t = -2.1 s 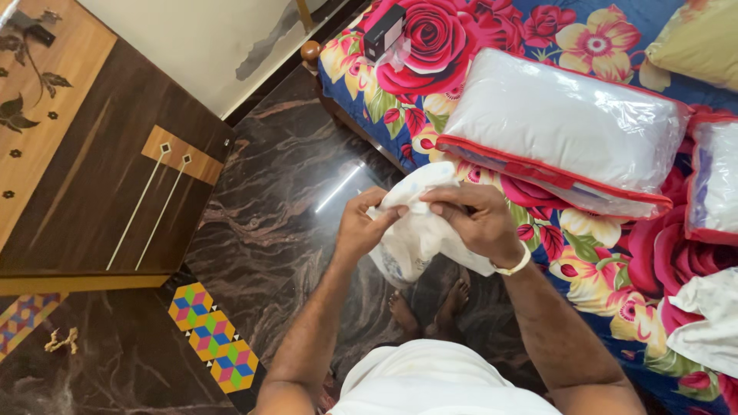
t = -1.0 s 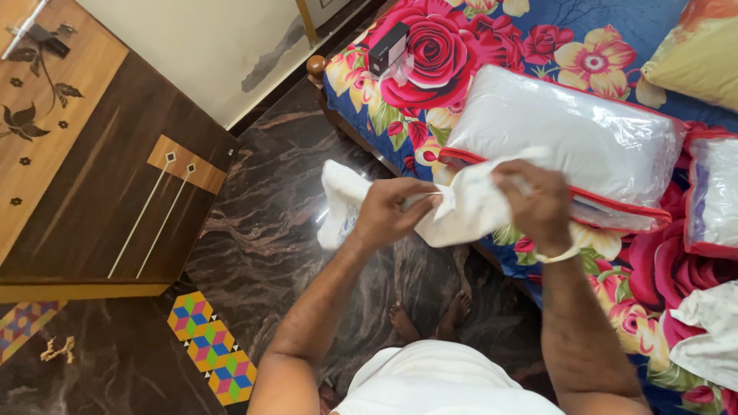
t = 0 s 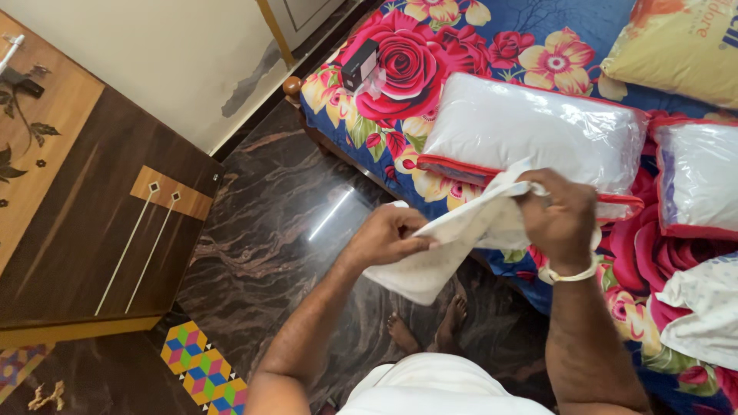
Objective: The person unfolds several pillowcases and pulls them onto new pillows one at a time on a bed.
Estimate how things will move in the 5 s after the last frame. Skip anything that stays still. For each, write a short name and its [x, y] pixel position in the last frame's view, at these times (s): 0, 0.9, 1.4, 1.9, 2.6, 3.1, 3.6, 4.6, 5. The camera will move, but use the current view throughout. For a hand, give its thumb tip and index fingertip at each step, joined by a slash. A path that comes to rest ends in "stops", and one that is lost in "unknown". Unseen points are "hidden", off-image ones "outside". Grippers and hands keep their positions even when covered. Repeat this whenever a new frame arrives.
white pillowcase with blue motifs: [455, 236] [474, 248] [463, 229] [424, 228] [374, 168] [408, 62] [449, 37] outside [449, 11]
left hand: [435, 244]/[429, 231] [373, 252]/[367, 242] [314, 221]/[309, 222] [270, 210]/[268, 204] [269, 73]/[265, 68] outside outside outside [469, 72]/[470, 52]
right hand: [510, 192]/[513, 183] [626, 198]/[619, 197] [587, 200]/[596, 199] [521, 199]/[531, 196] [501, 153]/[498, 146] [476, 125]/[473, 121] [479, 50]/[478, 51] [508, 45]/[517, 44] [512, 71]/[518, 66]

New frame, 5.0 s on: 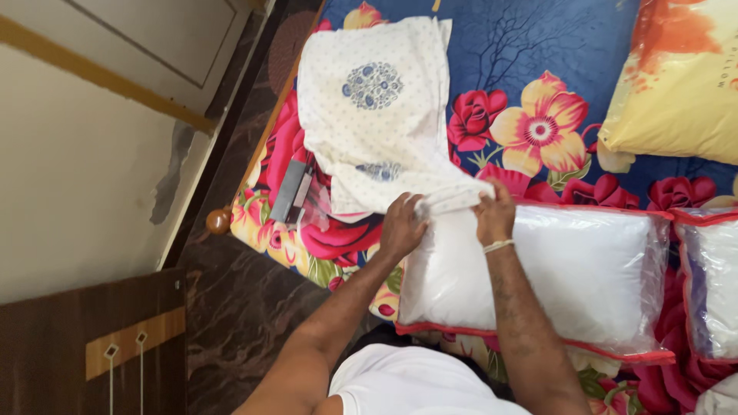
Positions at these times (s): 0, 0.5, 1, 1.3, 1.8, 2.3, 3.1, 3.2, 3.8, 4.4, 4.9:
white pillowcase with blue motifs: [378, 121] [375, 129] [375, 129] [375, 129] [384, 135] [391, 120] [386, 116] [386, 117] [382, 116] [383, 118] [389, 124]
white pillow in red-trimmed plastic cover: [536, 279] [516, 276] [527, 294] [526, 287] [523, 296] [515, 301] [495, 306] stops
left hand: [427, 221]/[422, 195] [403, 255]/[390, 253] [431, 266]/[422, 266] [422, 238]/[424, 231] [368, 227]/[352, 213] [429, 221]/[428, 206] [417, 203]/[417, 192] [417, 201]/[416, 193] [412, 193]/[412, 191] [411, 174]/[409, 171] [429, 202]/[423, 192]
right hand: [480, 191]/[486, 178] [523, 214]/[531, 210] [555, 236]/[564, 239] [566, 237]/[576, 237] [565, 247]/[569, 247] [546, 261]/[547, 262] [463, 216]/[459, 204] [468, 191]/[458, 200] [469, 193]/[468, 193] [461, 205]/[466, 181] [476, 203]/[480, 197]

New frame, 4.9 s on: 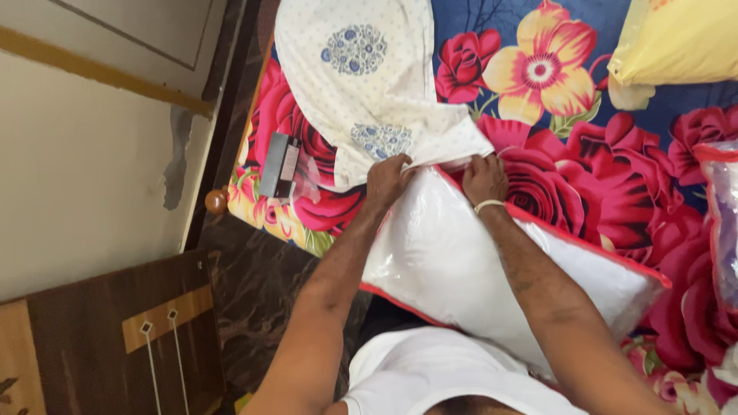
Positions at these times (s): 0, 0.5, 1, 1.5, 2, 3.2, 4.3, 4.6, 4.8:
white pillowcase with blue motifs: [367, 90] [363, 109] [363, 118] [372, 113] [369, 109] [370, 103] [364, 106] [362, 110] [367, 114]
white pillow in red-trimmed plastic cover: [496, 271] [496, 271] [496, 271] [496, 271] [513, 260] [516, 260] [504, 259] [510, 261] [507, 270]
left hand: [417, 170]/[409, 160] [384, 204]/[386, 188] [371, 210]/[373, 196] [353, 193]/[350, 185] [368, 176]/[369, 171] [395, 185]/[399, 178] [388, 177]/[384, 169] [391, 193]/[388, 184] [384, 205]/[379, 193]
right hand: [468, 165]/[472, 159] [468, 188]/[463, 182] [448, 198]/[454, 187] [485, 177]/[491, 171] [386, 311]/[364, 275] [438, 155]/[432, 151] [402, 208]/[396, 179] [406, 208]/[402, 192] [429, 206]/[425, 187]

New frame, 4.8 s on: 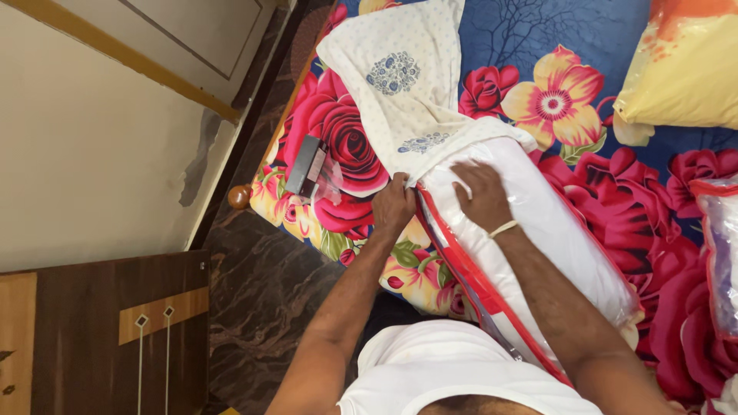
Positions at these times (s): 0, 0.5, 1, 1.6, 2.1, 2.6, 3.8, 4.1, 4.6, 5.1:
white pillow in red-trimmed plastic cover: [521, 248] [532, 245] [537, 247] [534, 247] [527, 241] [527, 241] [527, 241] [527, 241] [532, 235] [531, 233]
left hand: [409, 186]/[405, 175] [423, 192]/[423, 184] [435, 175]/[425, 163] [453, 185]/[450, 179] [452, 205]/[446, 186] [445, 207]/[443, 188] [432, 200]/[426, 185] [402, 207]/[402, 210] [428, 191]/[425, 187] [431, 170]/[420, 167]
right hand: [452, 187]/[449, 171] [443, 201]/[464, 166] [459, 181]/[474, 152] [446, 204]/[452, 180] [517, 143]/[530, 131] [563, 161]/[559, 159] [521, 161]/[516, 161] [488, 185]/[501, 166] [449, 223]/[440, 191] [465, 197]/[469, 152]

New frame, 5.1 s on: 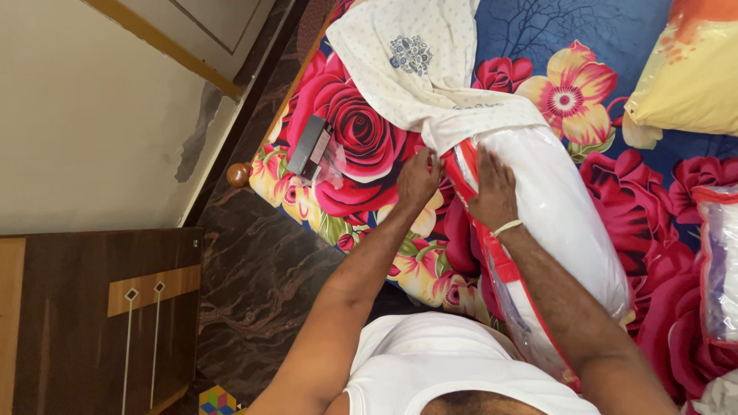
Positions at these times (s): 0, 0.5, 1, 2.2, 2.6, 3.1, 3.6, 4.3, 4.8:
white pillowcase with blue motifs: [422, 76] [434, 77] [442, 83] [468, 90] [460, 89] [468, 99] [438, 105] [437, 100] [438, 93]
white pillow in red-trimmed plastic cover: [540, 231] [542, 229] [548, 231] [549, 243] [558, 245] [553, 257] [538, 237] [524, 228] [526, 224]
left hand: [442, 161]/[431, 158] [452, 177]/[448, 180] [445, 184]/[434, 182] [516, 166]/[518, 149] [507, 144]/[510, 142] [527, 194]/[528, 190] [402, 202]/[393, 200] [415, 199]/[403, 189] [424, 204]/[420, 199]
right hand: [474, 191]/[483, 146] [469, 194]/[472, 150] [456, 199]/[453, 180] [552, 174]/[577, 162] [513, 207]/[547, 177] [492, 209]/[506, 186] [455, 242]/[457, 212] [450, 215]/[445, 196] [435, 222]/[434, 193]

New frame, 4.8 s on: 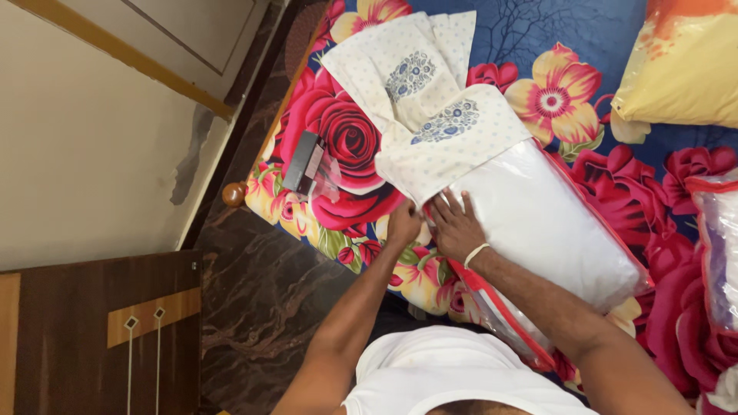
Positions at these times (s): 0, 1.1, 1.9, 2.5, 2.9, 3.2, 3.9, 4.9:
white pillowcase with blue motifs: [427, 101] [440, 100] [440, 90] [442, 87] [443, 89] [433, 87] [422, 94] [438, 101]
white pillow in red-trimmed plastic cover: [525, 225] [497, 215] [453, 200] [447, 194] [448, 198] [438, 194] [426, 203] [444, 203]
left hand: [421, 212]/[417, 207] [431, 176]/[427, 176] [416, 182]/[403, 163] [482, 203]/[473, 166] [470, 210]/[462, 178] [491, 210]/[481, 169] [434, 166]/[419, 141] [446, 171]/[448, 167]
right hand: [434, 229]/[430, 200] [551, 189]/[547, 199] [520, 151]/[520, 147] [522, 179]/[520, 178] [522, 152]/[513, 159] [505, 149]/[507, 155] [482, 181]/[485, 179] [487, 181]/[483, 178]

